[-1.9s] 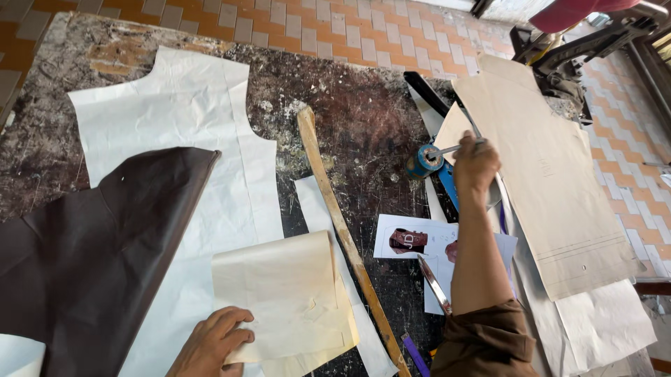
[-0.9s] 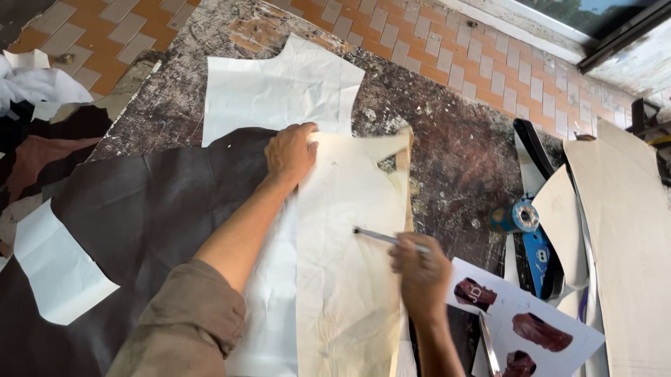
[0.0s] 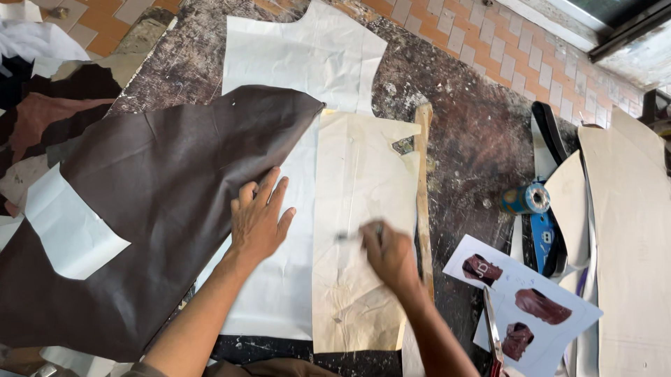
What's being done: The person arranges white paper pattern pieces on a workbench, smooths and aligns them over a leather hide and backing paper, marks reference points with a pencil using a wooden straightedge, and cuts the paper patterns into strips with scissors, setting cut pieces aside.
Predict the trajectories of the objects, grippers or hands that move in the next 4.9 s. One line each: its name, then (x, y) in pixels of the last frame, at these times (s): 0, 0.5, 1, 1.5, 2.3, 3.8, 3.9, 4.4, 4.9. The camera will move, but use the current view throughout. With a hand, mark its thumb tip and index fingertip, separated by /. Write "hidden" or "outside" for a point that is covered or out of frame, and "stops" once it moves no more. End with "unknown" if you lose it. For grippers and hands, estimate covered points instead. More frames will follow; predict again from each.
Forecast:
glue brush: (356, 236) (375, 307) (370, 358) (361, 201) (491, 149) (562, 205) stops
curved wooden ruler: (424, 230) (424, 230) (424, 230) (424, 230) (424, 230) (453, 269) (458, 274) (457, 267) (457, 267)
long white paper strip: (412, 340) (412, 340) (412, 340) (412, 340) (412, 340) (412, 340) (412, 340) (412, 340) (427, 287)
left hand: (293, 213)/(284, 181) (309, 304)/(313, 280) (303, 337)/(310, 307) (304, 333)/(306, 299) (305, 318)/(307, 283) (323, 342)/(328, 308) (322, 344)/(324, 310) outside outside
right hand: (367, 229)/(364, 233) (385, 323)/(381, 318) (384, 360)/(385, 364) (368, 218)/(368, 208) (513, 152)/(507, 150) (437, 303)/(449, 293) (423, 299)/(439, 291) (411, 285)/(426, 278) (410, 278)/(428, 267)

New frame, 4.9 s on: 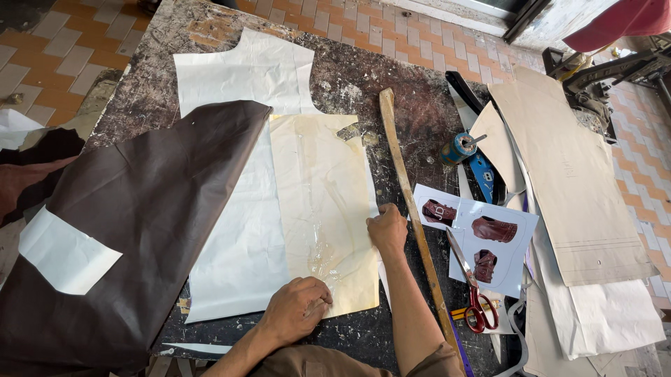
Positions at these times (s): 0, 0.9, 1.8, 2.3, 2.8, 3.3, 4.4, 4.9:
long white paper strip: (374, 213) (392, 270) (301, 187) (297, 187) (300, 181) (301, 187) (304, 196) (304, 202)
left hand: (323, 308)/(325, 306) (404, 269)/(403, 280) (301, 107)/(296, 101) (298, 110)/(281, 92) (300, 119)/(283, 100) (300, 121)/(281, 102) (304, 150)/(295, 116) (304, 178)/(305, 156)
right hand: (366, 219)/(380, 208) (385, 322)/(389, 310) (322, 280)/(332, 281) (314, 277)/(328, 280) (325, 284)/(331, 283) (324, 291)/(337, 291) stops

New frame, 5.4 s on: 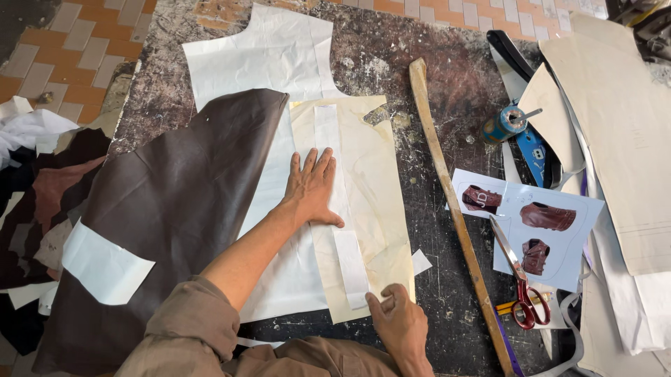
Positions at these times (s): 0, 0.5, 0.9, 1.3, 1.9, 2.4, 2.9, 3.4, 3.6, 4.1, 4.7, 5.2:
purple and grey measuring tape: (510, 348) (510, 348) (510, 348) (510, 348) (510, 348) (510, 348) (510, 348) (508, 339) (507, 336) (527, 358) stops
left hand: (340, 228)/(329, 157) (343, 232)/(332, 157) (360, 210)/(335, 156) (370, 148)/(335, 108) (341, 64)/(303, 35) (388, 232)/(361, 189) (357, 229)/(332, 184) (381, 279)/(368, 237) (353, 266)/(351, 240) (362, 324)/(367, 296) (357, 312)/(361, 283) (360, 315)/(363, 285)
right hand: (370, 298)/(385, 295) (328, 289)/(348, 245) (343, 327)/(355, 282) (347, 303)/(353, 270) (344, 309)/(345, 279) (343, 327)/(348, 291) (493, 342)/(495, 329) (528, 353)/(533, 341) (526, 351)/(531, 341) (484, 261)/(492, 244) (513, 140)/(539, 107) (525, 139)/(527, 121)

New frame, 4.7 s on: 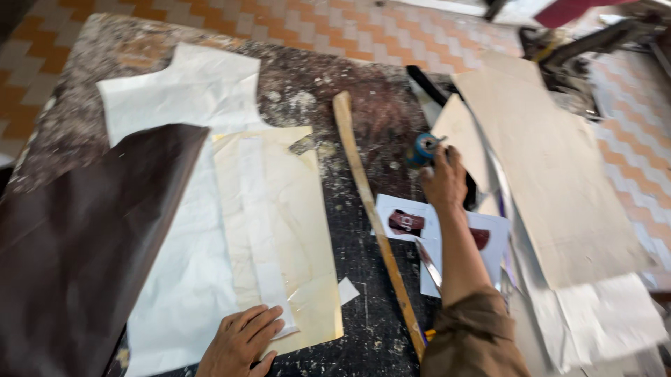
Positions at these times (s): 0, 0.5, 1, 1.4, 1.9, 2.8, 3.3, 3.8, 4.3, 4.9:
cream paper pattern piece: (283, 236) (283, 236) (283, 236) (283, 236) (283, 236) (283, 236) (265, 324) (263, 241) (307, 212) (289, 211)
long white paper strip: (262, 236) (262, 236) (262, 236) (262, 236) (262, 236) (262, 236) (227, 331) (285, 222) (326, 205) (308, 213)
red-handled scissors: (430, 269) (430, 269) (430, 269) (430, 269) (430, 269) (430, 269) (430, 269) (430, 269) (443, 306) (445, 304)
left hand: (272, 356)/(278, 324) (269, 361)/(273, 327) (259, 342)/(263, 331) (251, 348)/(262, 335) outside/(273, 345) (250, 366)/(271, 343) outside unknown
right hand: (422, 169)/(440, 138) (429, 168)/(428, 151) (294, 372)/(290, 344) outside/(276, 350) outside/(293, 342) (400, 333)/(405, 319) (296, 268)/(295, 263) (283, 317)/(281, 309) (440, 338)/(445, 321) (447, 336)/(458, 318)

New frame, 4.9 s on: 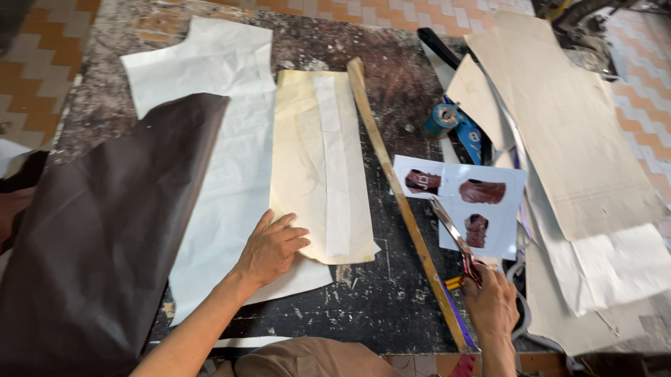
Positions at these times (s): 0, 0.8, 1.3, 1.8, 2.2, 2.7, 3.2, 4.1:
cream paper pattern piece: (315, 168) (294, 180) stops
long white paper strip: (334, 165) (312, 173) stops
red-handled scissors: (464, 251) (436, 277) (361, 295) (351, 251) stops
yellow pencils: (455, 283) (455, 283) (455, 283) (455, 283) (468, 274) (404, 281) (405, 281) (383, 293)
left hand: (293, 251)/(308, 245) (273, 275)/(288, 257) (280, 272)/(292, 256) (302, 288)/(305, 265) (314, 261)/(319, 231) (339, 261)/(345, 227) (339, 256)/(345, 225) (323, 249)/(327, 216)
right hand: (467, 280)/(478, 263) (447, 295)/(439, 298) (369, 317)/(371, 334) (435, 308)/(433, 299) (479, 279)/(482, 278) (384, 264)/(388, 262) (385, 264)/(385, 263) (370, 269)/(376, 264)

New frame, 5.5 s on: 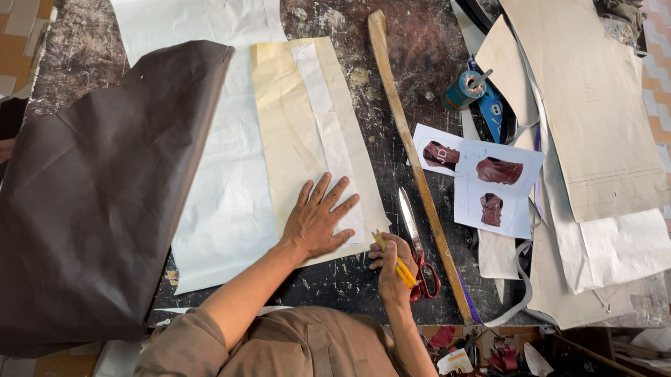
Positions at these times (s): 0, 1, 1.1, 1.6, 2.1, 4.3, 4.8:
yellow pencils: (398, 265) (398, 257) (400, 258) (412, 273) (407, 276) (466, 369) (410, 328)
purple and grey measuring tape: (470, 301) (470, 301) (470, 301) (470, 301) (470, 301) (496, 295) (357, 264)
left hand: (353, 234)/(357, 196) (343, 209)/(373, 181) (345, 210)/(378, 179) (368, 237)/(368, 199) (372, 247)/(371, 205) (442, 263)/(469, 289) (354, 218)/(365, 229)
right hand: (390, 242)/(385, 235) (382, 242)/(399, 232) (382, 243)/(399, 234) (402, 249)/(394, 244) (388, 254)/(395, 250) (431, 340)/(447, 347) (385, 308)/(396, 307)

